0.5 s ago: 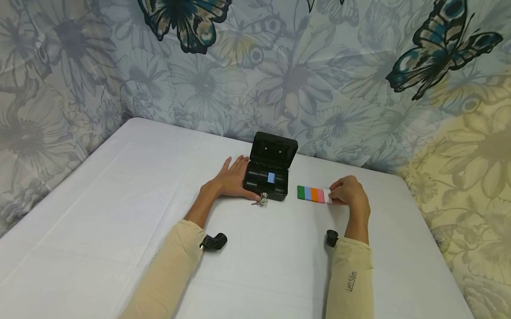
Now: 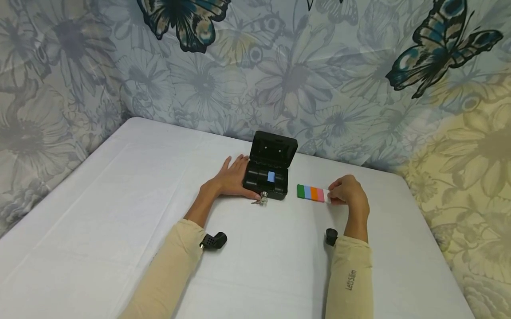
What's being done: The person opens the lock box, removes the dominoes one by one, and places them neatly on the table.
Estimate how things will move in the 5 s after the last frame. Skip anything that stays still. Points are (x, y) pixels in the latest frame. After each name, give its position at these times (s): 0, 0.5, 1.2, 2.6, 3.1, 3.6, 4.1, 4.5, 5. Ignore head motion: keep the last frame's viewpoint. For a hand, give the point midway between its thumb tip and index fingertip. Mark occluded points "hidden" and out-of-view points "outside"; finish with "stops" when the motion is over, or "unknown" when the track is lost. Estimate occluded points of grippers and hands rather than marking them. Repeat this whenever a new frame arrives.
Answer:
light blue domino: (271, 177) (271, 177) (271, 177) (262, 175) (261, 175) (261, 175) (260, 177) (264, 175) (274, 171)
right hand: (336, 195) (336, 191) (302, 175) (278, 169) (271, 171) (270, 173) (268, 175) (272, 173) (283, 169)

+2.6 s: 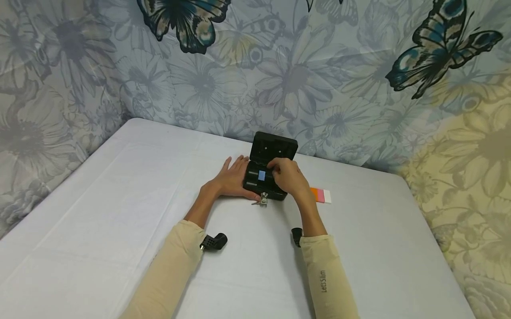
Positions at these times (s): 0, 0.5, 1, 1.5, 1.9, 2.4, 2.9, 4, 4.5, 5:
light blue domino: (262, 175) (261, 176) (262, 176) (261, 177) (264, 176) (274, 172) (289, 175) (335, 192) (334, 197) (333, 197)
right hand: (278, 170) (271, 171) (270, 173) (268, 175) (272, 174) (283, 170) (298, 174) (345, 192) (347, 197) (343, 197)

